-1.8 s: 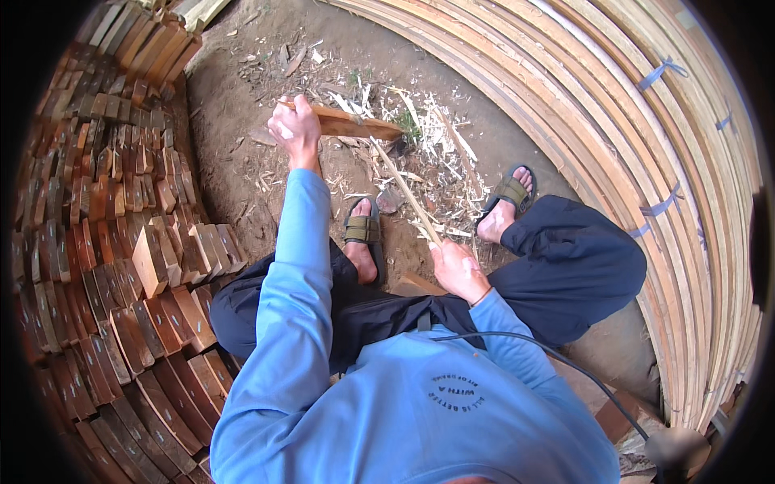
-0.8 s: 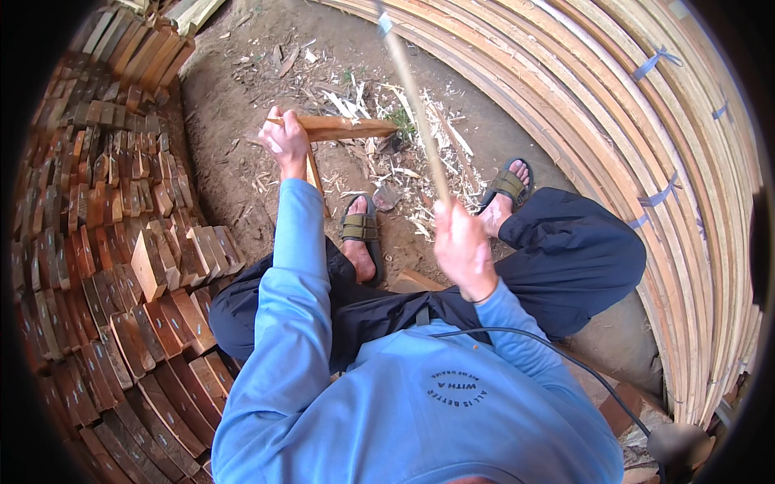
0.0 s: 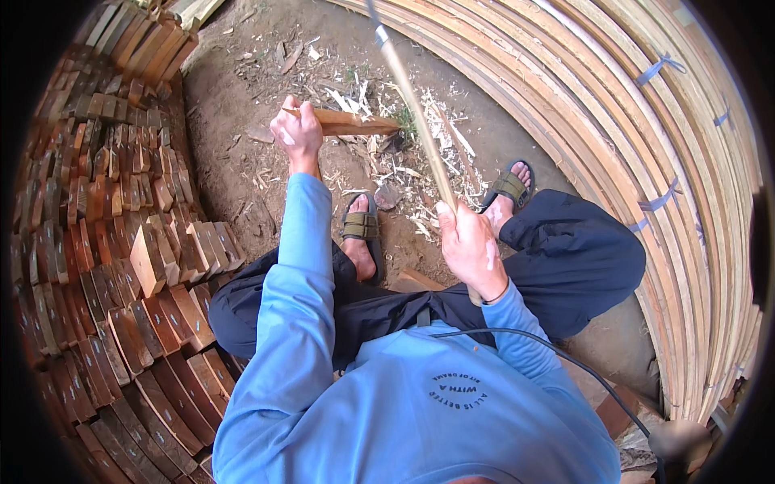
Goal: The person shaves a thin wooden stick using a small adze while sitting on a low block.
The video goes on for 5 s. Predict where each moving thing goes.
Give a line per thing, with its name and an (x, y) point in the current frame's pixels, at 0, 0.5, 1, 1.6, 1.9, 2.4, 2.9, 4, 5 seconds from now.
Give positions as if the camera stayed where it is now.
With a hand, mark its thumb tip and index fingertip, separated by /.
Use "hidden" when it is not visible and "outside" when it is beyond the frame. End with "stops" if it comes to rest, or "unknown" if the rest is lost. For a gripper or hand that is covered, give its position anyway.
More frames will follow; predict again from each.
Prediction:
long-handled carving blade: (425, 136) (430, 127) (410, 177) (422, 178) (414, 183) (406, 183) (412, 187) (434, 167) (411, 182)
tapered brown wooden piece: (343, 122) (347, 120) (349, 117) (357, 115) (353, 116) stops
left hand: (303, 102)/(302, 112) (313, 97)/(309, 107) (312, 96)/(309, 105) (334, 92)/(326, 101) (319, 94)/(315, 103) (301, 101)/(300, 109) (312, 94)/(309, 104) (318, 89)/(316, 95) (312, 92)/(310, 98)
right hand: (437, 213)/(444, 225) (438, 215)/(444, 227) (430, 228)/(437, 235) (440, 229)/(440, 251) (433, 233)/(440, 245) (427, 236)/(437, 245) (445, 227)/(443, 253) (458, 224)/(457, 240) (434, 229)/(441, 240)

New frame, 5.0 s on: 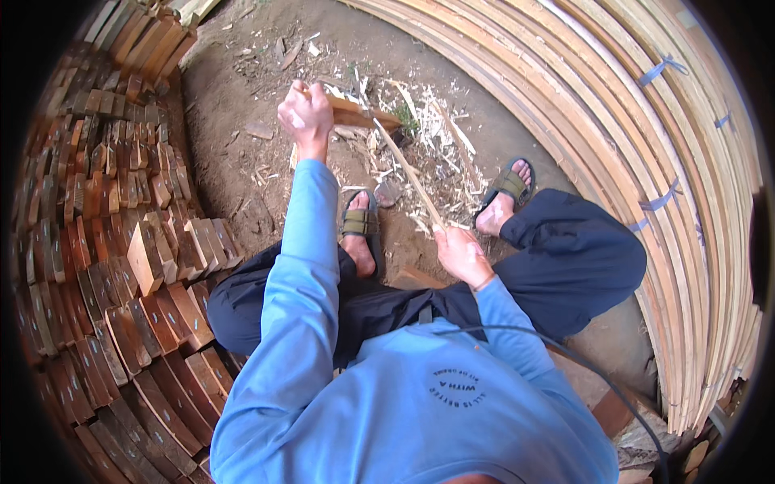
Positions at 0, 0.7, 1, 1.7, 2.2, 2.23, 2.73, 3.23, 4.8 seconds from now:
long-handled carving blade: (412, 179) (417, 160) (407, 184) (428, 143) (416, 134) (416, 136) (405, 147) (409, 180) (409, 192)
left hand: (312, 88)/(311, 93) (302, 91)/(302, 99) (299, 90)/(300, 98) (299, 97)/(300, 105) (304, 93)/(304, 103) stops
right hand: (435, 226)/(441, 237) (433, 213)/(441, 234) (429, 227)/(435, 237) (437, 209)/(442, 229) (430, 213)/(433, 226) (429, 215)/(432, 227) (427, 223)/(433, 235) (432, 232)/(439, 245) (431, 227)/(433, 253)

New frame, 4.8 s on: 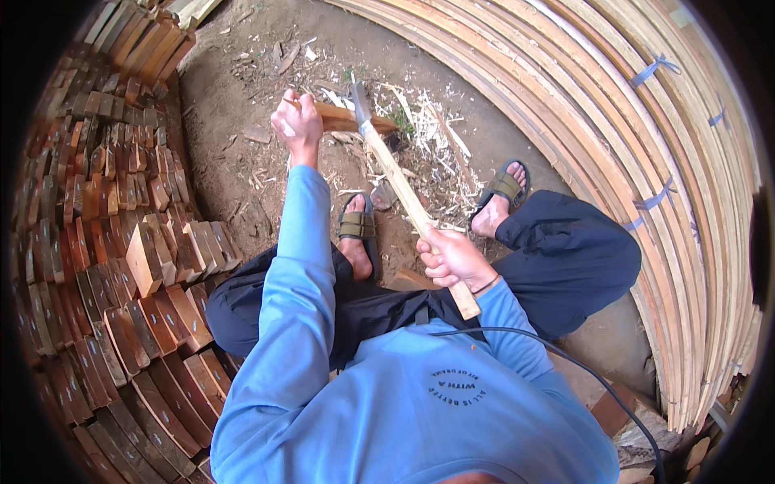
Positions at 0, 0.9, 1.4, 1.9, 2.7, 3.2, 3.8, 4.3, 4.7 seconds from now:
long-handled carving blade: (406, 194) (409, 142) (437, 116) (418, 170) (417, 142) (431, 178) (405, 158) (413, 148) (406, 173)
left hand: (303, 95)/(302, 103) (298, 94)/(299, 103) (292, 100)/(294, 109) (295, 98)/(296, 107) (294, 98)/(295, 107) (317, 86)/(313, 93) (295, 95)/(293, 102) (290, 99)/(292, 108) (289, 103)/(291, 111)
right hand: (428, 228)/(431, 254) (423, 215)/(429, 242) (435, 196)/(436, 221) (443, 207)/(435, 236) (428, 207)/(431, 225) (455, 210)/(448, 236) (433, 221)/(438, 251) (429, 220)/(433, 230) (423, 220)/(430, 236)

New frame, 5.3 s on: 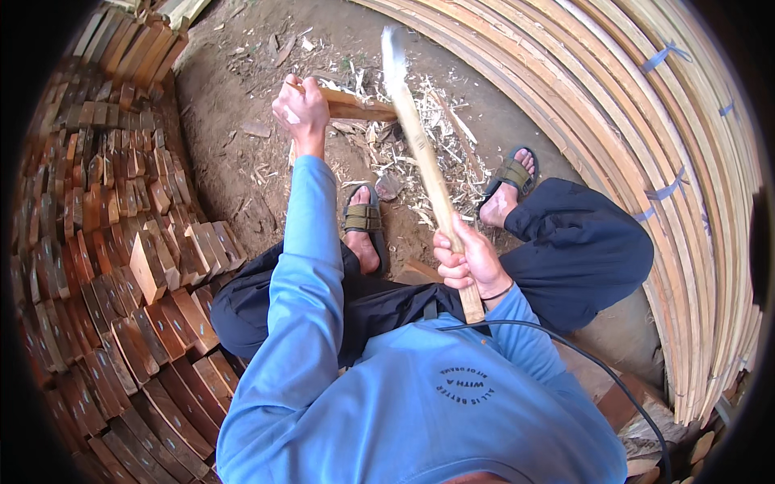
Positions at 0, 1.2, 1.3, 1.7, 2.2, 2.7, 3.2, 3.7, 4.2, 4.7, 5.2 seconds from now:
long-handled carving blade: (430, 172) (404, 181) (409, 182) (416, 180) (402, 178) (417, 184) (404, 183) (403, 179) (438, 145) (406, 183) (412, 184)
left hand: (304, 81)/(304, 88) (290, 87)/(291, 96) (290, 86)/(291, 94) (300, 82)/(300, 89) (285, 90)/(288, 96) (296, 84)/(297, 93) (281, 93)/(285, 102) (284, 92)/(286, 98) (289, 89)/(290, 96) (285, 91)/(289, 101) (292, 93)/(293, 101)
right hand: (458, 211)/(445, 245) (426, 218)/(435, 235) (427, 219)/(440, 239) (449, 213)/(439, 238) (429, 226)/(440, 240) (446, 214)/(440, 242) (428, 226)/(439, 243) (427, 227)/(436, 242) (458, 202)/(449, 231) (430, 222)/(434, 247) (430, 222)/(441, 245)

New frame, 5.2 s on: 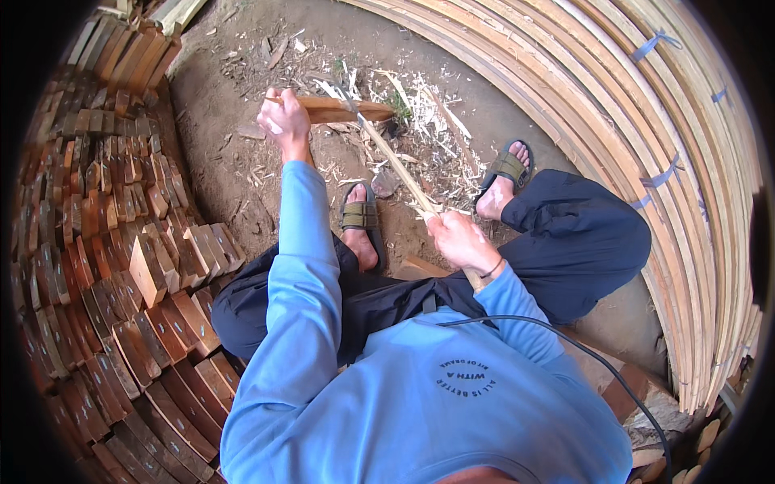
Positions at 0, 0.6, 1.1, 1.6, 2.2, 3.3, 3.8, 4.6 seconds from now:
long-handled carving blade: (408, 180) (407, 152) (399, 142) (410, 183) (394, 154) (385, 173) (393, 174) (400, 71)
tapered brown wooden piece: (331, 109) (333, 106) (328, 112) (332, 107) (327, 114) (327, 114) (326, 115) (349, 108)
left hand: (287, 94)/(289, 102) (291, 87)/(291, 96) (278, 97)/(282, 104) (285, 88)/(288, 97) (268, 98)/(273, 105) (268, 101)/(275, 108) (269, 99)/(274, 106) (315, 90)/(309, 99)
right hand: (427, 217)/(439, 240) (425, 214)/(436, 233) (424, 207)/(435, 226) (435, 209)/(432, 235) (422, 213)/(430, 227) (410, 219)/(422, 235) (420, 208)/(429, 229) (403, 136)/(400, 123)

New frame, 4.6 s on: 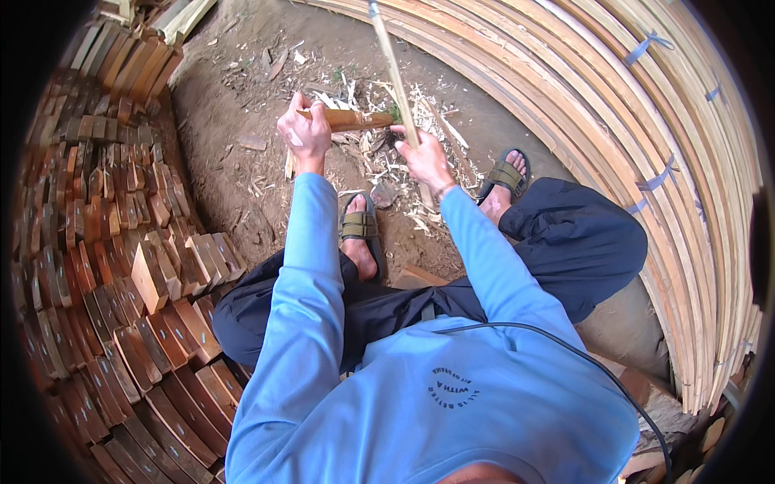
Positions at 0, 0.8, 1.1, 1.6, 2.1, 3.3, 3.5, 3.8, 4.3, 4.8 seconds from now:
long-handled carving blade: (397, 82) (351, 88) (366, 82) (376, 79) (382, 82) (348, 90) (355, 86) (351, 88) (363, 83) (347, 88)
tapered brown wooden piece: (348, 120) (330, 129) (335, 127) (344, 124) (341, 125) (316, 132) (317, 132) (316, 132) (324, 129) (326, 129)
left hand: (314, 101)/(309, 111) (307, 115)/(304, 126) (310, 112)/(307, 124) (322, 108)/(316, 120) (319, 111)/(314, 121) (288, 124)/(287, 136) (288, 124)/(287, 136) (288, 124)/(287, 137) (294, 119)/(293, 132) (295, 120)/(294, 133)
right hand: (400, 146)/(397, 133) (359, 131)/(363, 118) (363, 128)/(367, 121) (367, 125)/(375, 122) (372, 123)/(372, 121) (344, 133)/(348, 124) (342, 132)/(346, 128) (343, 131)/(349, 130) (348, 123)/(353, 124) (350, 123)/(354, 127)

